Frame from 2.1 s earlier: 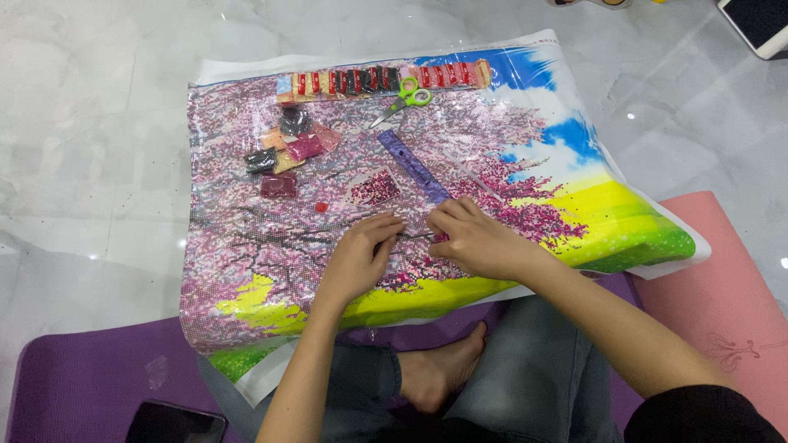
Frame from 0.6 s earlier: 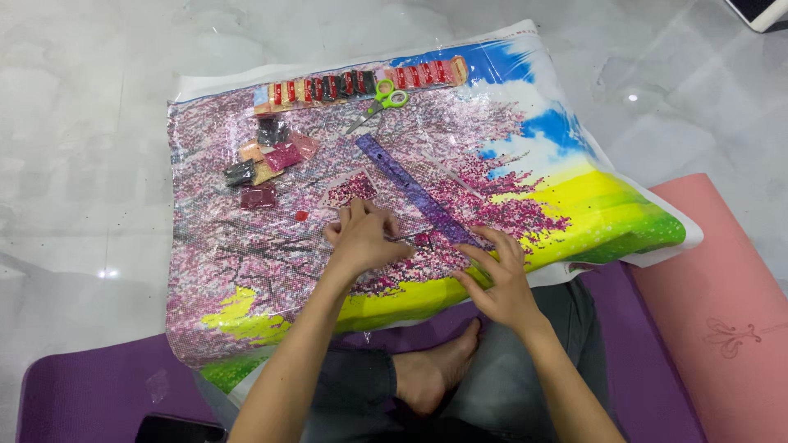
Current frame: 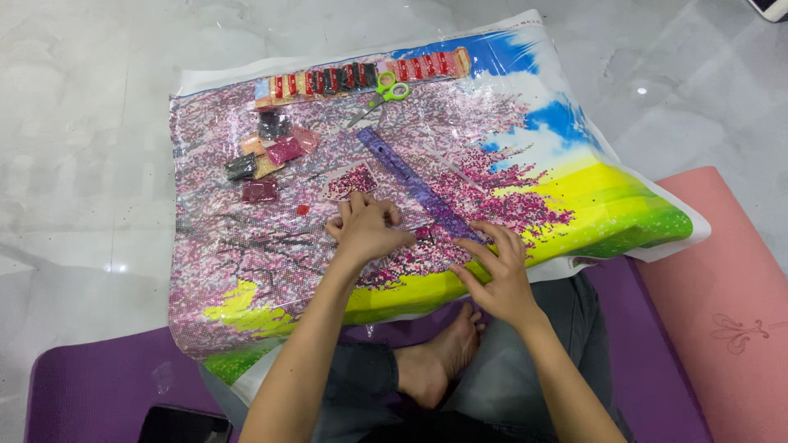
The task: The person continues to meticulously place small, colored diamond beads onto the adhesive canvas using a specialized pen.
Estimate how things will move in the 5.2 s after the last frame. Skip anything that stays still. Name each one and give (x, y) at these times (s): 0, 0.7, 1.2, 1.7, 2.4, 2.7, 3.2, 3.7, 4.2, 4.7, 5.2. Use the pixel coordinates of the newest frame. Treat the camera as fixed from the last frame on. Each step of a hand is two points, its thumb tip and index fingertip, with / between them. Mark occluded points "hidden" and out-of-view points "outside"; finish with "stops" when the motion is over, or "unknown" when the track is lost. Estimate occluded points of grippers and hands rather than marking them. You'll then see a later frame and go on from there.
left hand: (413, 243)/(395, 229) (416, 243)/(396, 229) (416, 258)/(398, 241) (413, 248)/(406, 246) (416, 252)/(407, 236) (409, 246)/(409, 235) (413, 246)/(410, 244) (403, 238)/(407, 234) (397, 235)/(401, 230) (397, 236)/(401, 231) (403, 251)/(406, 244)
right hand: (453, 265)/(453, 242) (454, 264)/(454, 243) (453, 262)/(455, 242) (456, 262)/(456, 241) (456, 263)/(457, 241) (451, 267)/(450, 251) (422, 283)/(429, 258) (422, 283)/(427, 258) (420, 283)/(420, 257) stops

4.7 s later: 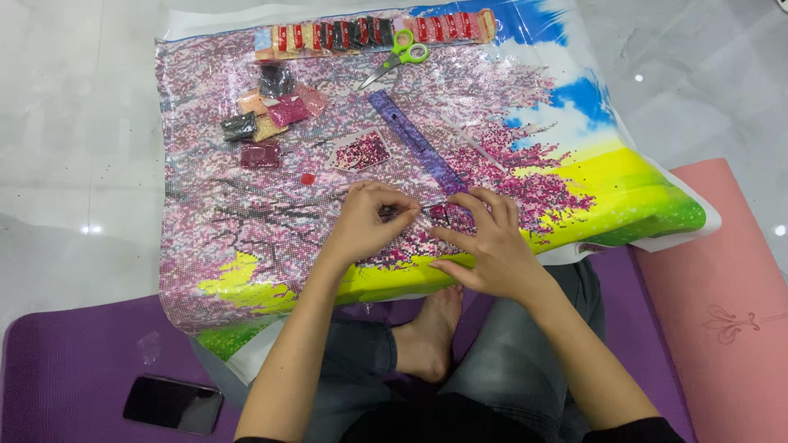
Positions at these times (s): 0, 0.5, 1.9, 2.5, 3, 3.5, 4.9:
green-handled scissors: (396, 58) (396, 58) (396, 58) (396, 58) (387, 68) (384, 79) (578, 172)
left hand: (414, 214)/(418, 209) (419, 230)/(421, 223) (420, 227)/(416, 225) (407, 232)/(409, 236) (407, 231)/(404, 235) (408, 233)/(406, 239) (410, 222)/(408, 227)
right hand: (431, 263)/(434, 234) (432, 264)/(435, 234) (474, 227)/(476, 211) (423, 82)/(388, 63) (422, 92)/(394, 65) (405, 79)/(375, 64) (581, 171)/(546, 168)

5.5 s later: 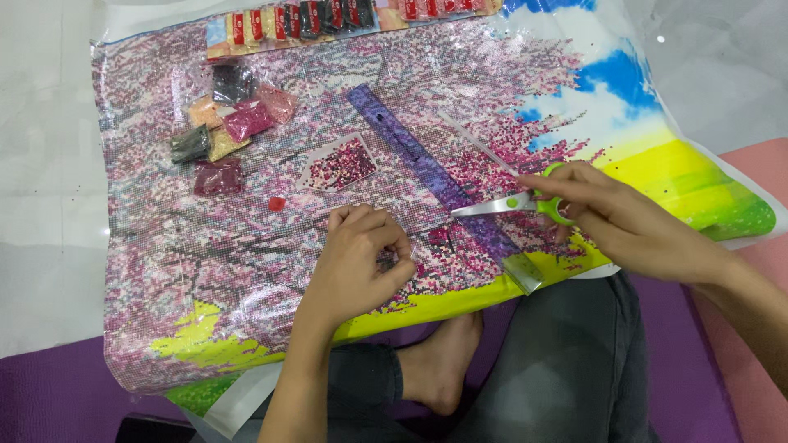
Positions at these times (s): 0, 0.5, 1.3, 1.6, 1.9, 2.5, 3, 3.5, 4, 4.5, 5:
green-handled scissors: (523, 202) (496, 206) (494, 194) (491, 195) (480, 204) (476, 206) (476, 206) (476, 206) (474, 207) (512, 284) (494, 255)
right hand: (565, 202)/(514, 180) (566, 223)/(498, 186) (561, 195)/(496, 179) (545, 198)/(489, 176) (530, 199)/(475, 185) (529, 197)/(469, 189) (524, 196)/(470, 191) (520, 194)/(466, 189) (515, 195)/(467, 189) (521, 321)/(513, 268) (498, 282)/(497, 245)

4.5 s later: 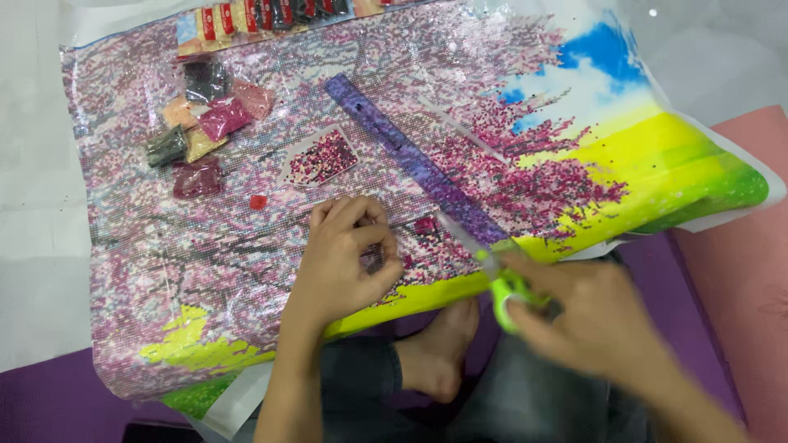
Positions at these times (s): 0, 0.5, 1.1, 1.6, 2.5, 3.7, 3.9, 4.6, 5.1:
green-handled scissors: (494, 269) (469, 240) (458, 206) (445, 199) (446, 197) (411, 218) (411, 224) (482, 347) (435, 319)
right hand: (511, 306)/(500, 253) (484, 269)/(481, 231) (496, 214)/(457, 189) (493, 184)/(443, 180) (490, 199)/(450, 180) (438, 244)/(431, 222) (438, 247)/(429, 222) (497, 378)/(497, 334) (446, 351)/(449, 311)

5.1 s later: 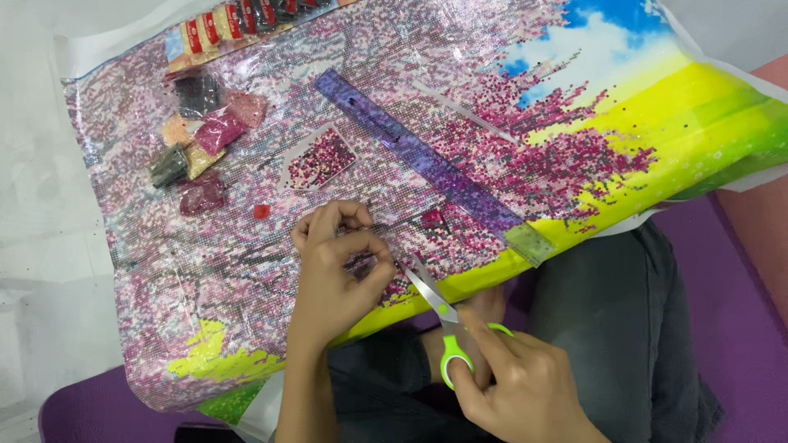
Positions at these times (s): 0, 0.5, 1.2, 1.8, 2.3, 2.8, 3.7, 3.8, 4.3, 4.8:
green-handled scissors: (448, 319) (431, 307) (427, 300) (422, 290) (416, 281) (458, 308) (436, 312) (431, 308) stops
left hand: (385, 262)/(384, 266) (384, 262)/(388, 267) (388, 265)/(390, 267) (388, 265)/(390, 267) (388, 262)/(389, 266) (383, 246)/(380, 256) (390, 246)/(391, 253) (390, 245)/(392, 252) (382, 228)/(384, 237) (380, 215)/(384, 225)
right hand: (463, 351)/(462, 310) (441, 347)/(448, 298) (439, 338)/(443, 293) (433, 328)/(438, 279) (421, 323)/(432, 273) (470, 350)/(469, 298) (446, 349)/(446, 296) (446, 349)/(447, 296) (442, 354)/(443, 298) (444, 353)/(440, 295)

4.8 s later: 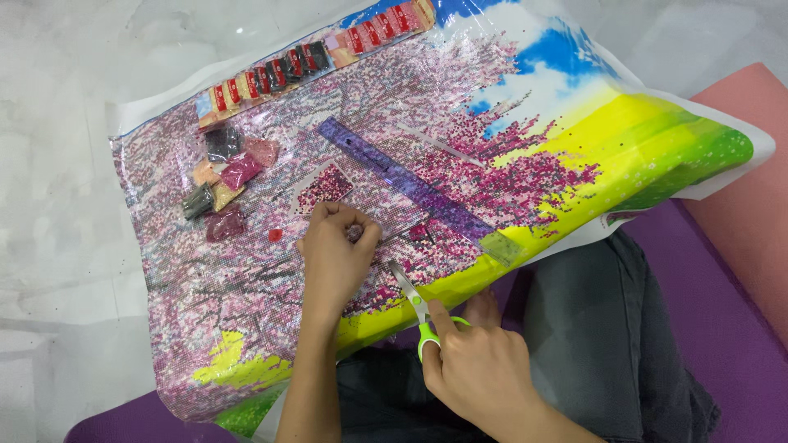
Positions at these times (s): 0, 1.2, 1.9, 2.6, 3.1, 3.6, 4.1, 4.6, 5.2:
green-handled scissors: (420, 306) (468, 231) (429, 196) (405, 209) (405, 180) (381, 159) (395, 135) (401, 99) (402, 98)
left hand: (373, 228)/(377, 237) (350, 253)/(356, 259) (346, 266)/(350, 274) (346, 264)/(350, 269) (328, 263)/(335, 264) (368, 277)/(372, 263) (327, 265)/(332, 259) (263, 213)/(257, 213) (253, 206)/(244, 208)
right hand: (435, 346)/(429, 296) (502, 256)/(475, 218) (454, 187)/(432, 184) (430, 188)/(402, 198) (435, 165)/(407, 170) (408, 167)/(374, 144) (421, 153)/(398, 123) (417, 118)/(401, 105) (418, 109)/(404, 96)

